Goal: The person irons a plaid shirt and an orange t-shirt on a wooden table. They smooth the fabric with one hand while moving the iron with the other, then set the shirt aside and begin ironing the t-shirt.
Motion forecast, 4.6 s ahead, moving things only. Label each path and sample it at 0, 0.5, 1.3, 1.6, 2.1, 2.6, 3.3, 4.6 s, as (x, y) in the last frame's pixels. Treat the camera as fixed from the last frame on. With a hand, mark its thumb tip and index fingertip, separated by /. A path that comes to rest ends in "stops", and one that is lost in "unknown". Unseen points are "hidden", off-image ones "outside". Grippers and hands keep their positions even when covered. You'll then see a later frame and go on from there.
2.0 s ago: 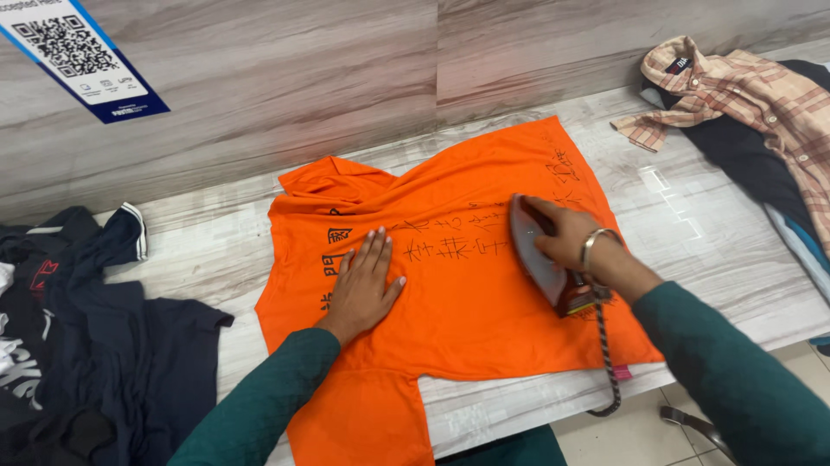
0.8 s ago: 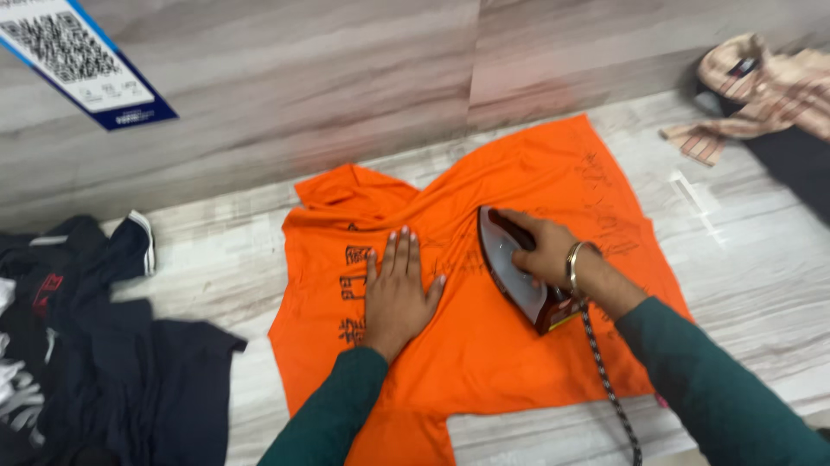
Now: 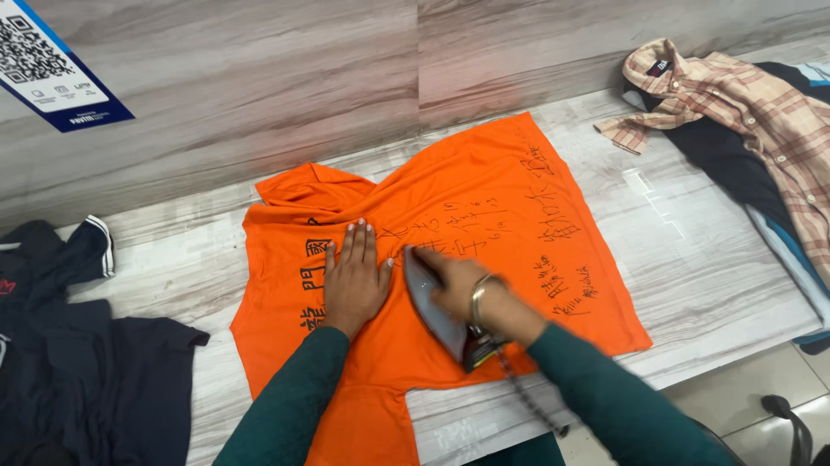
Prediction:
grey and maroon electric iron: (445, 308) (610, 295) (418, 277) (525, 223) (587, 267) (419, 259) (597, 230) (344, 267)
orange t-shirt with black writing: (428, 265) (428, 265) (427, 289) (424, 289) (433, 312) (423, 310) (424, 313) (405, 340)
left hand: (390, 261)/(367, 228) (393, 263)/(369, 225) (360, 243)/(352, 220) (365, 243)/(353, 216) (375, 290)/(360, 260) (365, 239)/(352, 209) (325, 236)/(299, 203) (282, 431)/(216, 412)
right hand: (439, 293)/(417, 244) (614, 280)/(611, 234) (411, 267)/(395, 226) (522, 211)/(504, 167) (584, 255)/(574, 209) (416, 250)/(391, 212) (584, 220)/(568, 176) (334, 277)/(300, 229)

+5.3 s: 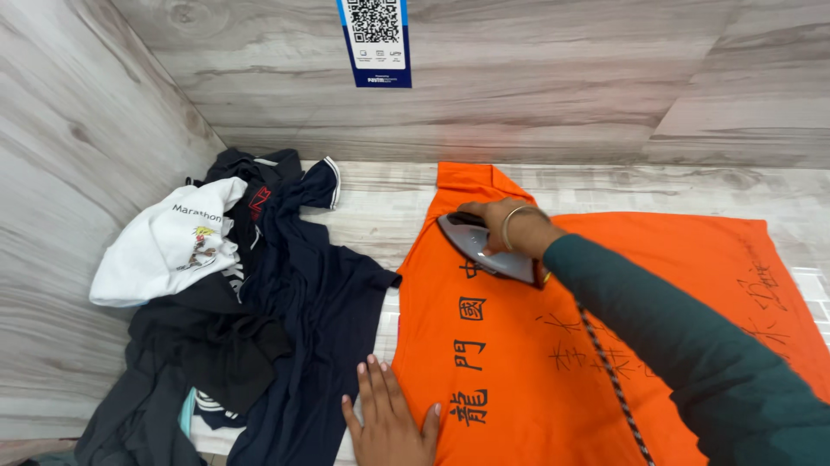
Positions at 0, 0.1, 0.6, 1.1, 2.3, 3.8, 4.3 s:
grey and maroon electric iron: (493, 249) (494, 245) (506, 288) (465, 266) (469, 276) (559, 245) (593, 314)
orange t-shirt with black writing: (590, 349) (590, 349) (589, 363) (582, 364) (574, 367) (572, 361) (569, 356)
left hand: (435, 401)/(379, 364) (442, 386)/(393, 347) (488, 341)/(447, 297) (468, 365)/(448, 342) (477, 318)/(414, 285) (470, 282)/(433, 249) (471, 228)/(450, 197)
right hand: (484, 256)/(454, 211) (489, 253)/(462, 207) (504, 294)/(470, 246) (461, 274)/(427, 230) (476, 280)/(432, 250) (560, 234)/(553, 194) (585, 302)/(564, 249)

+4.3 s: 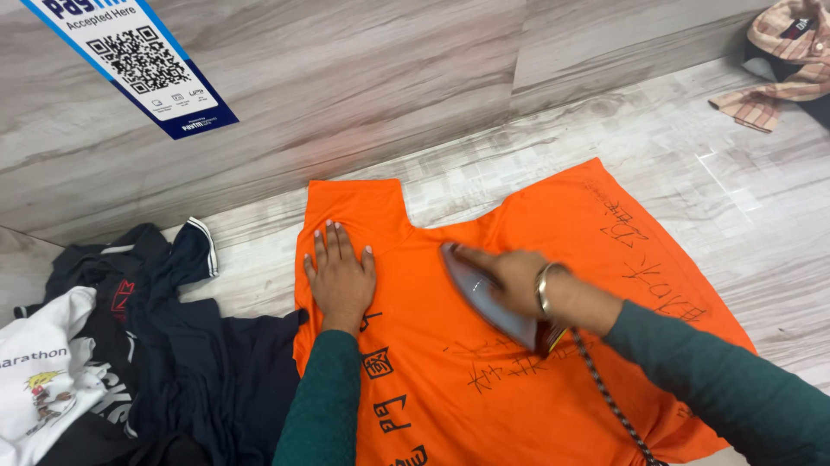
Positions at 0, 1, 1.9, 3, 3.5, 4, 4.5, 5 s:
grey and maroon electric iron: (501, 298) (566, 302) (662, 246) (651, 286) (604, 408) (713, 333) outside outside
orange t-shirt with black writing: (499, 343) (498, 333) (506, 334) (508, 327) (502, 332) (502, 307) (502, 268) (504, 290)
left hand: (367, 249)/(336, 224) (442, 282)/(434, 252) (440, 277)/(426, 244) (472, 326)/(448, 289) (474, 325)/(451, 287) (531, 273)/(517, 233) (518, 227)/(507, 194) (419, 371)/(408, 353)
right hand: (490, 289)/(454, 243) (561, 290)/(518, 246) (652, 248)/(615, 193) (644, 288)/(595, 236) (604, 404)/(540, 353) (708, 328)/(673, 265) outside outside

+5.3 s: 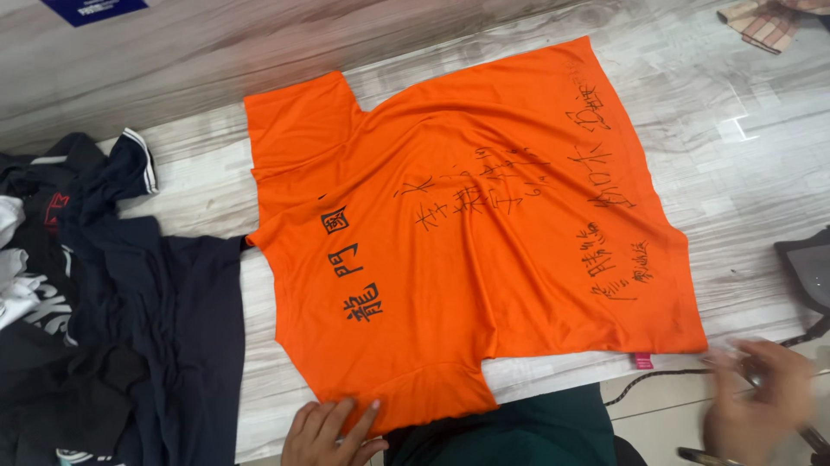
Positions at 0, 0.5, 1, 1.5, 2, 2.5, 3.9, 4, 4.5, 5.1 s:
grey and maroon electric iron: (807, 269) (807, 269) (807, 269) (807, 269) (807, 269) (807, 269) (800, 320) (799, 325) (385, 301) (378, 312)
orange t-shirt with black writing: (454, 227) (449, 242) (405, 354) (463, 245) (485, 209) (479, 184) (482, 202) stops
left hand: (378, 437)/(365, 403) (294, 369)/(302, 368) (56, 254)/(93, 264) (285, 188)/(262, 166) (374, 229)/(339, 189) (411, 236)/(385, 196) (308, 281)/(303, 246) (305, 287)/(301, 252) (295, 291)/(301, 262) (337, 233)/(345, 201)
right hand: (685, 355)/(721, 343) (649, 310)/(661, 307) (826, 189)/(795, 201) (618, 158)/(638, 123) (613, 190)/(634, 153) (599, 240)/(593, 213) unknown

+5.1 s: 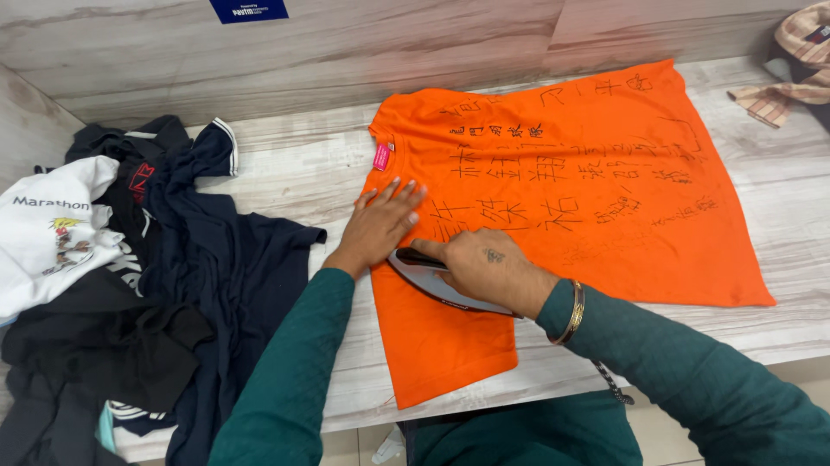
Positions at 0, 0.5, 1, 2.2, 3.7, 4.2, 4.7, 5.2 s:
grey and maroon electric iron: (451, 281) (443, 313) (461, 330) (464, 366) (401, 257) (393, 262) (403, 251) (420, 270)
left hand: (414, 213)/(422, 188) (426, 224)/(430, 191) (426, 227)/(430, 193) (371, 233)/(349, 199) (387, 301)/(337, 243) (393, 331)/(338, 246) (386, 331)/(340, 243) (392, 317)/(364, 230)
right hand: (439, 277)/(415, 246) (452, 314)/(399, 305) (462, 330)/(407, 314) (468, 370)/(429, 319) (378, 240)/(366, 201) (372, 249)/(359, 207) (379, 234)/(370, 194) (402, 250)/(392, 212)

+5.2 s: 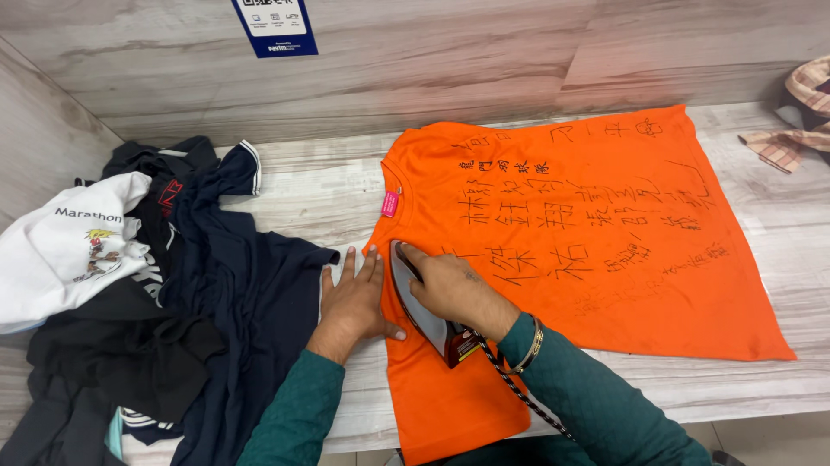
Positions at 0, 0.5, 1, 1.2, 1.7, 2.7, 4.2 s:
grey and maroon electric iron: (432, 302) (477, 278) (506, 271) (528, 282) (542, 284) (638, 298) (722, 305)
left hand: (401, 347)/(380, 258) (395, 350)/(379, 257) (388, 347)/(377, 255) (385, 346)/(377, 255) (492, 263)/(479, 225) (487, 266)/(472, 227) (577, 264)/(561, 223)
right hand: (416, 281)/(407, 243) (464, 256)/(458, 218) (496, 250)/(496, 211) (517, 257)/(514, 219) (534, 260)/(532, 221) (634, 268)/(637, 228) (720, 278)/(727, 239)

